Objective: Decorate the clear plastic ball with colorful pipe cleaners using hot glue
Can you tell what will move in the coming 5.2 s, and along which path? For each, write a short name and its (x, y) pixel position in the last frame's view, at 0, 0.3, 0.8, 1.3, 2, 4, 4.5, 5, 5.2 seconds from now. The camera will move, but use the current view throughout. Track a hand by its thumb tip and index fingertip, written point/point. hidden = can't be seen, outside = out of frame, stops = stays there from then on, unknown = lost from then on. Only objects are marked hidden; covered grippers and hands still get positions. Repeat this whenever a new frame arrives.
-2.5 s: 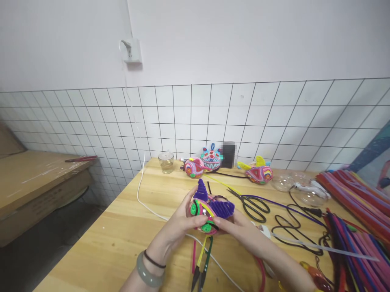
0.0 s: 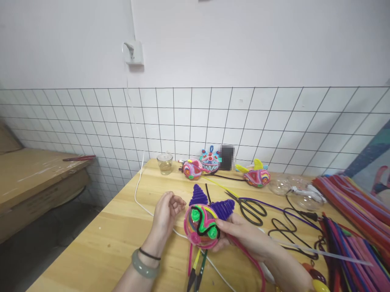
decorated ball with purple ears: (204, 223) (201, 228) (202, 227) (203, 224) (204, 216) (200, 205) (199, 202) (189, 196) (190, 197)
long pink pipe cleaner: (250, 258) (251, 261) (250, 258) (250, 258) (250, 255) (239, 231) (229, 228) (229, 203) (234, 206)
left hand: (177, 192)/(175, 197) (176, 193)/(174, 203) (185, 193)/(185, 195) (186, 194)/(182, 195) (189, 196)/(185, 189) (204, 208)/(196, 194) (204, 207)/(192, 191) (196, 202)/(181, 187) (196, 203)/(182, 188)
right hand: (213, 223)/(204, 221) (212, 229)/(200, 227) (212, 227)/(201, 228) (212, 224)/(200, 219) (212, 217)/(204, 215) unknown

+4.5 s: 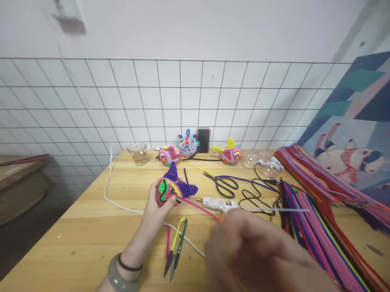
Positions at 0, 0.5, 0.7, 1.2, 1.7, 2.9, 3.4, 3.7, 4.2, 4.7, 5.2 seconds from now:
decorated ball with purple ears: (171, 190) (158, 186) (159, 187) (165, 190) (165, 188) (165, 188) (170, 193) (171, 194) stops
long pink pipe cleaner: (201, 208) (199, 186) (204, 188) (231, 202) (232, 202) (230, 201) (225, 215) (219, 219) (213, 227) (212, 227) (207, 230)
left hand: (175, 194)/(164, 179) (164, 191)/(149, 177) (165, 191)/(151, 178) (167, 191)/(164, 182) (170, 193)/(160, 180) (171, 194)/(160, 180) (173, 194)/(171, 186) (173, 194)/(170, 185) (172, 194)/(171, 186) (174, 196)/(171, 184) (176, 200)/(173, 183)
right hand: (217, 244)/(193, 243) (186, 191)/(188, 195) (186, 190)/(187, 191) (179, 198)/(180, 196) (181, 199)/(181, 199) (181, 198)/(183, 198) (182, 203)/(180, 203) (183, 205)/(178, 205) (183, 208)/(176, 208) (183, 209)/(177, 208) (187, 212)/(175, 211)

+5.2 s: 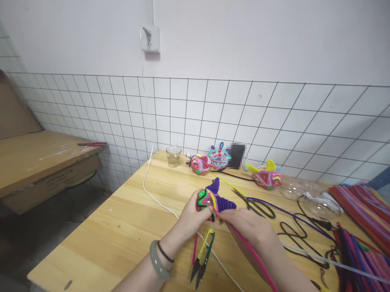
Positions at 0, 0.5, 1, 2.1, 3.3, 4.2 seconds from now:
decorated ball with purple ears: (209, 203) (211, 207) (211, 206) (191, 188) (201, 198) (205, 204)
long pink pipe cleaner: (250, 248) (257, 251) (246, 256) (214, 178) (252, 173) (270, 195)
black scissors: (257, 205) (257, 205) (257, 205) (254, 207) (229, 226) (232, 223)
left hand: (213, 208)/(209, 190) (215, 210)/(213, 196) (216, 207)/(211, 195) (189, 186)/(188, 185) (206, 197)/(202, 190) (213, 203)/(204, 196)
right hand: (229, 222)/(215, 218) (230, 220)/(222, 219) (230, 223)/(219, 228) (252, 208)/(253, 204) (230, 227)/(223, 209) (236, 223)/(228, 208)

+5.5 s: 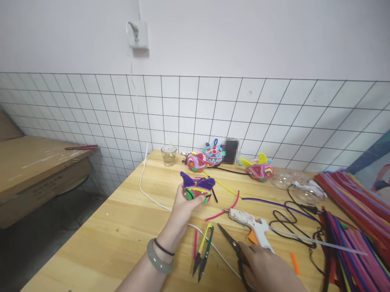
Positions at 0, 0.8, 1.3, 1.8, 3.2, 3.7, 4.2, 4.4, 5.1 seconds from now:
decorated ball with purple ears: (199, 191) (205, 198) (189, 188) (188, 186) (197, 193) (188, 187) (193, 186) (189, 183) (183, 184)
long pink pipe cleaner: (230, 208) (230, 208) (230, 208) (224, 187) (255, 190) stops
black scissors: (238, 250) (248, 261) stops
left hand: (206, 195)/(195, 182) (213, 203)/(204, 188) (196, 187)/(189, 181) (197, 188)/(186, 181) (196, 189)/(198, 186) (186, 182)/(187, 180) (191, 181)/(190, 180) (187, 181)/(188, 179) (180, 181)/(182, 179)
right hand: (253, 261)/(242, 261) (211, 197)/(219, 203) (240, 190)/(240, 195) (241, 195)/(243, 200) (270, 190)/(262, 185) (340, 254)/(328, 247) (284, 217)/(278, 216) (287, 209)/(282, 207) (306, 244)/(310, 255)

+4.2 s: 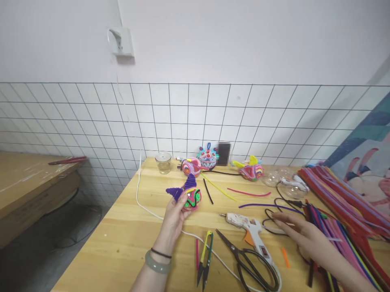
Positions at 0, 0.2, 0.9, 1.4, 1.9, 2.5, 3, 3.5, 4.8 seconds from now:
decorated ball with purple ears: (190, 197) (186, 194) (180, 194) (188, 199) (201, 207) (204, 212) (203, 211) (203, 212) (200, 209)
short orange pipe cleaner piece: (285, 257) (285, 257) (285, 257) (272, 225) (208, 205) (206, 207) (206, 206) (206, 206) (202, 203)
left hand: (187, 194)/(187, 191) (184, 192)/(185, 190) (177, 192)/(179, 189) (194, 198)/(188, 191) (207, 209)/(203, 198) (203, 203)/(205, 201) (202, 203)/(202, 200) (202, 203)/(202, 200) (199, 200)/(199, 197)
right hand: (273, 217)/(268, 215) (276, 209)/(271, 207) (292, 239)/(296, 248) (273, 232)/(279, 241) (216, 208)/(207, 207) (215, 210)/(208, 211) (215, 210)/(208, 209) (214, 208)/(211, 213) (216, 214)/(207, 206)

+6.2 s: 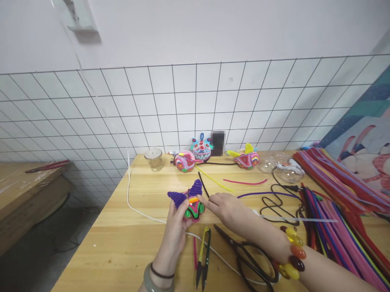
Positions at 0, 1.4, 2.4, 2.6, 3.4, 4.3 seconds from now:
decorated ball with purple ears: (192, 204) (201, 209) (185, 198) (185, 200) (186, 199) (192, 202)
short orange pipe cleaner piece: (194, 200) (203, 204) (233, 194) stops
white hot glue gun: (256, 214) (256, 214) (256, 214) (249, 219) (256, 205) (238, 236)
left hand: (189, 200)/(186, 194) (194, 200)/(198, 196) (189, 198)/(183, 191) (188, 198)/(183, 191) (195, 202)/(184, 190) (203, 209)/(189, 190)
right hand: (215, 208)/(199, 200) (211, 207)/(208, 211) (251, 224)/(265, 236) (251, 234)/(265, 238) (253, 213)/(260, 230) (237, 247)/(232, 235)

